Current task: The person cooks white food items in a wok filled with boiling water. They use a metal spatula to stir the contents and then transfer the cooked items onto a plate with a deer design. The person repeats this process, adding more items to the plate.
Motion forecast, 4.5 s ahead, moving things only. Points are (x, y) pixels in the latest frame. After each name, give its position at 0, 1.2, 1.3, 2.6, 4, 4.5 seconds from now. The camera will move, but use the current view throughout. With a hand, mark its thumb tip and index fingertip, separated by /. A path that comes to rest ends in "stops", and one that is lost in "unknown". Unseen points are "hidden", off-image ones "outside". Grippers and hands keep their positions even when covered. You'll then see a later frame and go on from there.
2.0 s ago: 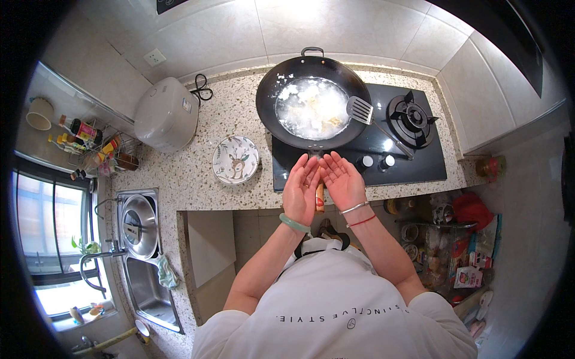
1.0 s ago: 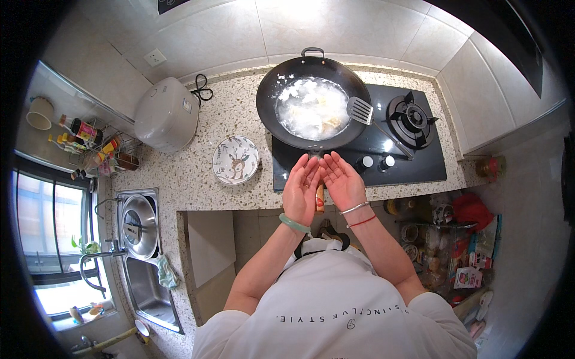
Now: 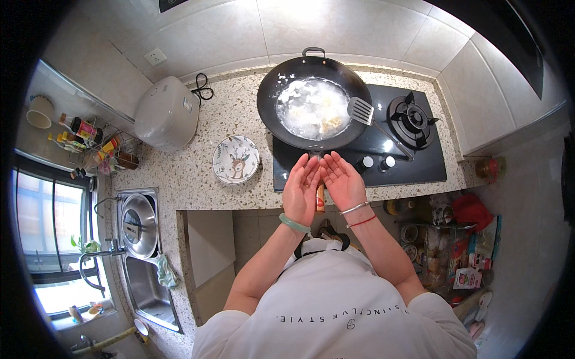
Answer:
right hand: (342, 159)/(333, 154) (341, 159)/(332, 153) (341, 159)/(332, 154) (256, 143)/(251, 145) (265, 160)/(266, 160) (261, 162)/(259, 164)

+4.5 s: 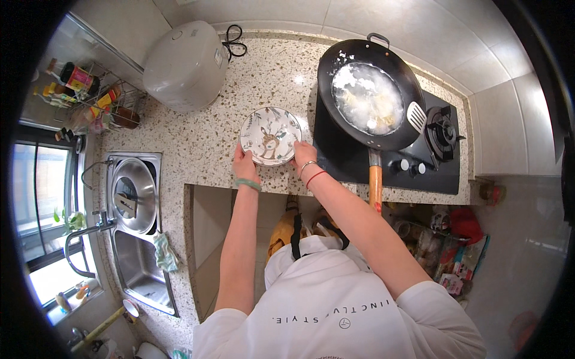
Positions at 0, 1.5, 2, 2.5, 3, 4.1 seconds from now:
white bowl with deer design: (270, 136) (347, 98) (357, 97) (365, 97) (369, 100) (294, 102)
left hand: (250, 149)/(243, 138) (318, 86)/(310, 66) (336, 80)/(331, 58) (356, 77)/(350, 52) (366, 81)/(362, 55) (258, 99)/(247, 86)
right hand: (294, 141)/(290, 142) (362, 129)/(352, 124) (364, 129)/(355, 122) (364, 129)/(356, 122) (362, 131)/(352, 124) (323, 119)/(313, 115)

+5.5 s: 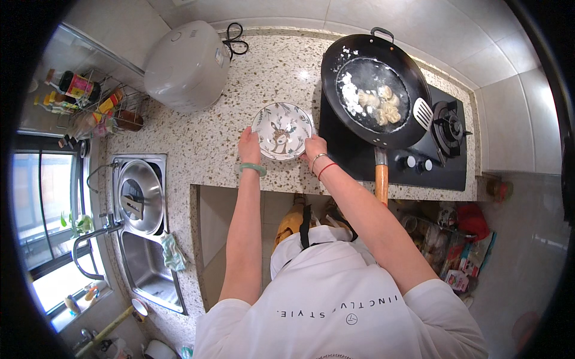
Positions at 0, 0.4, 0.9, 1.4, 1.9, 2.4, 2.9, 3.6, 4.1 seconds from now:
slotted metal spatula: (432, 134) (432, 134) (432, 134) (432, 134) (432, 134) (432, 134) (432, 134) (432, 134) (417, 126)
left hand: (255, 133)/(250, 127) (253, 133)/(246, 127) (299, 138)/(296, 125) (358, 172)/(356, 155) (368, 178)/(364, 158) (369, 180)/(369, 160) (373, 184)/(373, 163) (411, 174)/(408, 155) (425, 148)/(419, 145)
right hand: (306, 140)/(299, 135) (303, 139)/(298, 136) (332, 127)/(326, 119) (395, 161)/(389, 151) (391, 168)/(387, 155) (390, 171)/(386, 158) (389, 178)/(384, 165) (432, 157)/(426, 146) (437, 148)/(439, 143)

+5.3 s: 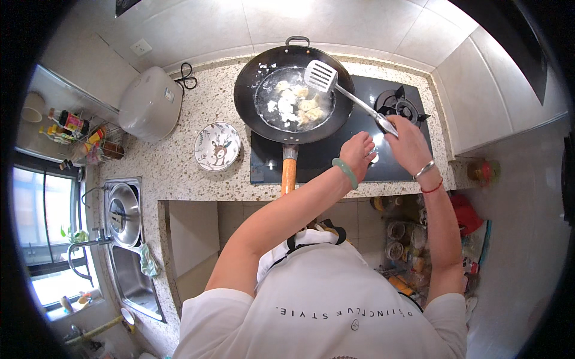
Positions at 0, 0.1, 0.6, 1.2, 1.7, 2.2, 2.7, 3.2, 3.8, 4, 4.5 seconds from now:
slotted metal spatula: (349, 95) (349, 98) (362, 103) (339, 113) (321, 108) (310, 106) (330, 95) (341, 116) (315, 110) (313, 106) (325, 92)
left hand: (364, 132)/(366, 134) (367, 136)/(369, 138) (359, 148)/(363, 148) (333, 138)/(341, 138) (330, 141)/(339, 140) (322, 137)/(332, 133) (325, 138)/(334, 136) (314, 133)/(323, 129) (313, 141)/(322, 136) (317, 144)/(325, 139) (265, 111)/(275, 106)
right hand: (388, 132)/(390, 121) (396, 129)/(396, 118) (407, 103)/(408, 106) (378, 112)/(379, 113) (348, 120)/(355, 123) (328, 117)/(335, 118) (366, 103)/(367, 102) (375, 118)/(375, 118) (337, 119)/(340, 120) (333, 115)/(336, 114) (354, 102)/(354, 101)

